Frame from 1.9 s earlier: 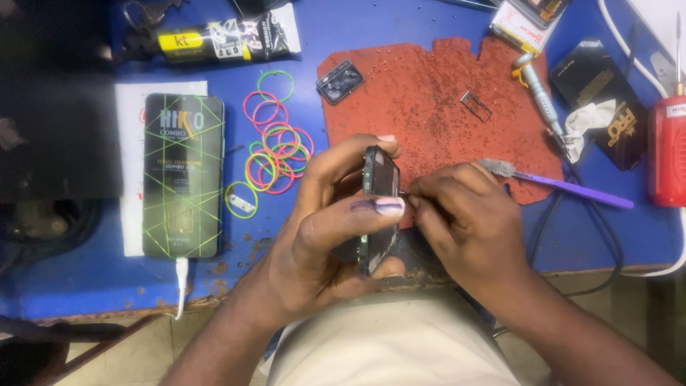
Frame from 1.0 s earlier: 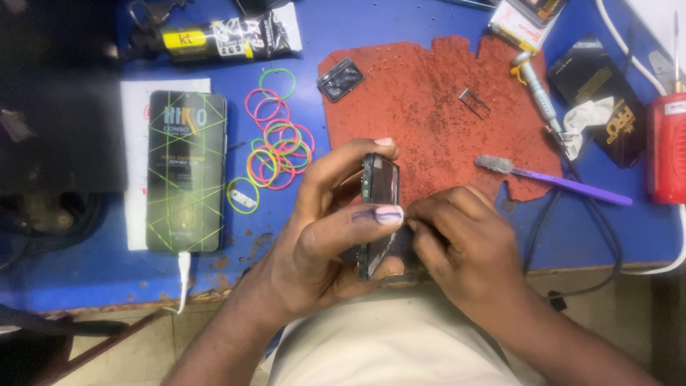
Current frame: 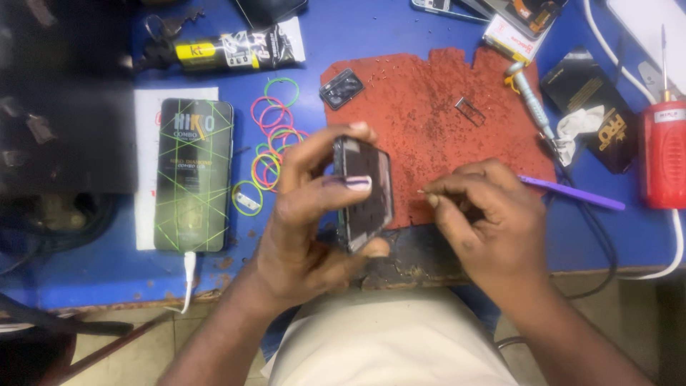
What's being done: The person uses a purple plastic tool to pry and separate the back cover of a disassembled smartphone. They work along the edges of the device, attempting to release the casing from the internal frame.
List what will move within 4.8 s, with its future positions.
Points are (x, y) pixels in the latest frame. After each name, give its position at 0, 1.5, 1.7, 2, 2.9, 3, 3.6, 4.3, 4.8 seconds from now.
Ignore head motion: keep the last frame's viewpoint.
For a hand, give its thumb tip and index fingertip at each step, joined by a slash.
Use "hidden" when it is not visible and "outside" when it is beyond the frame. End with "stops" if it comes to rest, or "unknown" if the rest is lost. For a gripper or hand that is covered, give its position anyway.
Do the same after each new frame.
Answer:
disassembled black smartphone frame: (362, 195) (376, 148) (374, 148) (373, 156) (361, 222) (359, 224) (363, 241) (366, 247) (373, 239)
thin metal pry tool: (431, 193) (398, 179) (397, 181) (399, 198) (402, 195) (400, 197) (397, 202) (420, 184) (405, 182)
left hand: (394, 251)/(361, 185) (406, 218)/(384, 145) (406, 218)/(384, 146) (402, 219)/(382, 153) (378, 276)/(370, 267) (383, 279)/(364, 269) (378, 280)/(371, 328) (382, 282)/(380, 327) (387, 296)/(382, 314)
right hand: (441, 202)/(436, 189) (409, 187)/(405, 174) (408, 189)/(405, 173) (405, 206)/(406, 192) (409, 203)/(407, 190) (406, 205)/(403, 192) (408, 208)/(403, 194) (425, 190)/(416, 176) (413, 186)/(409, 174)

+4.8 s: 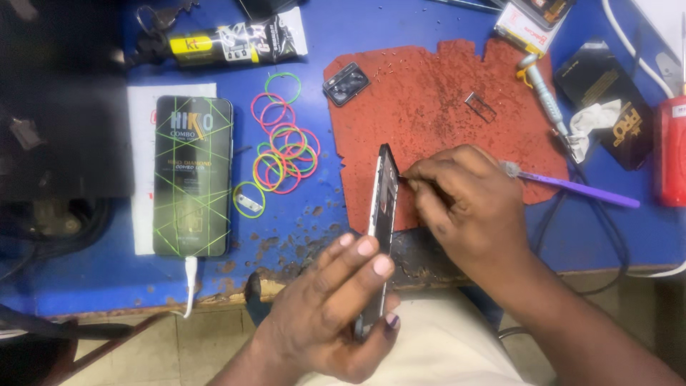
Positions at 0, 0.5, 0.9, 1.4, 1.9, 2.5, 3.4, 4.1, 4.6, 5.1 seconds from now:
thin metal pry tool: (411, 179) (412, 183) (411, 182) (410, 179) (412, 182) (420, 180) (411, 190) (416, 182) (415, 184) (412, 195)
left hand: (392, 296)/(389, 316) (385, 307)/(397, 323) (383, 307)/(391, 322) (389, 292)/(371, 308) (391, 292)/(375, 310) (387, 292)/(367, 308) (387, 302)/(389, 317) stops
right hand: (418, 184)/(414, 171) (422, 189)/(417, 175) (421, 189)/(416, 176) (420, 189)/(414, 174) (420, 189)/(416, 176) (428, 184)/(423, 172) (417, 197)/(417, 185) (422, 187)/(420, 176) (421, 191)/(419, 179) (420, 198)/(417, 186)

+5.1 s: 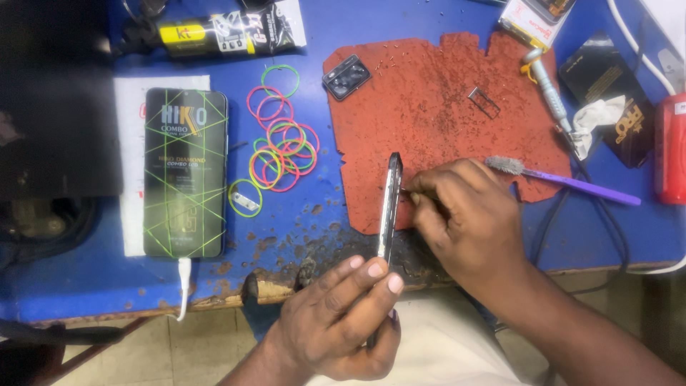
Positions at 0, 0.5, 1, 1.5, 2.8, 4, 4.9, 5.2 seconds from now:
disassembled black smartphone frame: (384, 246) (384, 245) (384, 243) (384, 245) (383, 241) (385, 237) (383, 231) (384, 230)
thin metal pry tool: (412, 192) (413, 188) (412, 189) (409, 202) (409, 204) (409, 212) (432, 187) (416, 165)
left hand: (384, 301)/(385, 319) (385, 301)/(384, 319) (381, 301)/(379, 317) (384, 303)/(381, 319) (383, 301)/(380, 314) (383, 299)/(382, 312) (387, 287)/(387, 301) (385, 284)/(386, 299)
right hand: (419, 196)/(417, 184) (419, 195)/(418, 184) (420, 195)/(418, 183) (418, 211)/(415, 196) (419, 213)/(416, 200) (419, 221)/(416, 206) (437, 193)/(431, 182) (425, 173)/(420, 160)

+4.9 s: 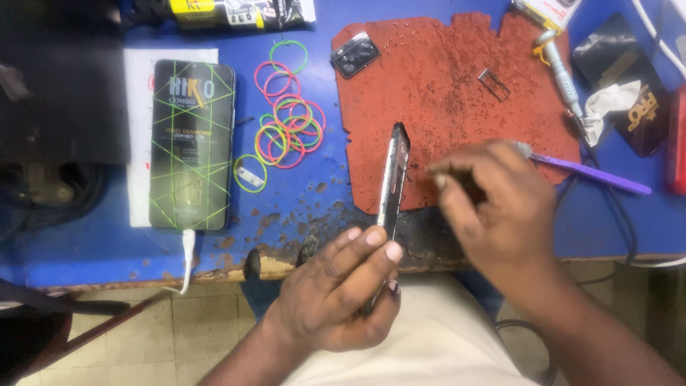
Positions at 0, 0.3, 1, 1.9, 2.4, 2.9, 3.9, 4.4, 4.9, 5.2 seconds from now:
disassembled black smartphone frame: (387, 217) (388, 215) (391, 219) (403, 178) (403, 181) (398, 179) (400, 153) stops
thin metal pry tool: (437, 174) (423, 151) (417, 176) (425, 145) (425, 151) (417, 169) hidden hidden hidden hidden
left hand: (389, 272)/(388, 286) (387, 270)/(388, 284) (390, 281)/(389, 291) (399, 252)/(395, 254) (396, 258)/(394, 254) (392, 255)/(391, 250) (382, 232)/(402, 205) (383, 230)/(403, 206) (388, 227)/(402, 202) (389, 231)/(400, 201)
right hand: (443, 180)/(437, 168) (432, 159)/(426, 146) (429, 181)/(422, 169) (431, 154)/(429, 138) (432, 159)/(430, 142) (425, 175)/(425, 160) (419, 196)/(417, 175) (419, 204)/(418, 187) (415, 222)/(414, 203) (420, 218)/(419, 202)

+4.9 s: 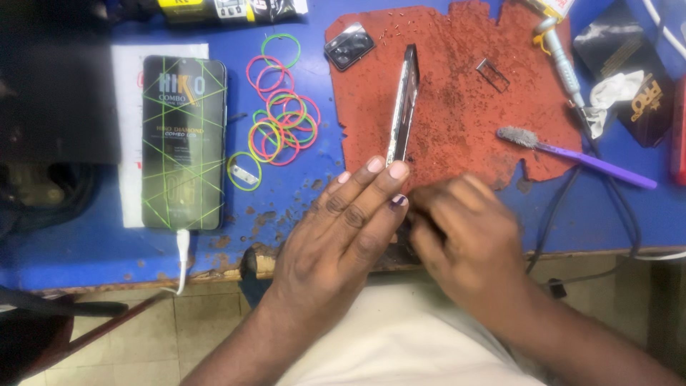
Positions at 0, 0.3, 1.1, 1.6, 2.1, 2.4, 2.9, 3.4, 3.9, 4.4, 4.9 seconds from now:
thin metal pry tool: hidden hidden hidden (436, 124) (427, 125) (428, 125) (428, 125) (422, 148) stops
right hand: (415, 217)/(414, 198) (420, 213)/(418, 197) (410, 238)/(407, 221) (447, 128)/(444, 117) (435, 131)/(433, 116) (435, 131)/(434, 118) (434, 131)/(433, 118) (428, 156)/(430, 141) (428, 157)/(429, 145) stops

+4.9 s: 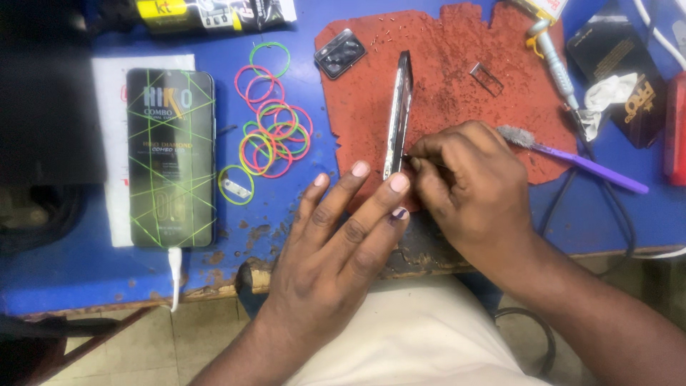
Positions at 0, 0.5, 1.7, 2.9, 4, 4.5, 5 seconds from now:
thin metal pry tool: (414, 158) (415, 155) (415, 153) (412, 162) (414, 178) hidden hidden
right hand: (420, 162)/(424, 151) (421, 160)/(423, 148) (421, 162)/(424, 148) (418, 171)/(422, 157) (417, 183)/(421, 170) (414, 190)/(418, 177) (411, 203)/(416, 188)

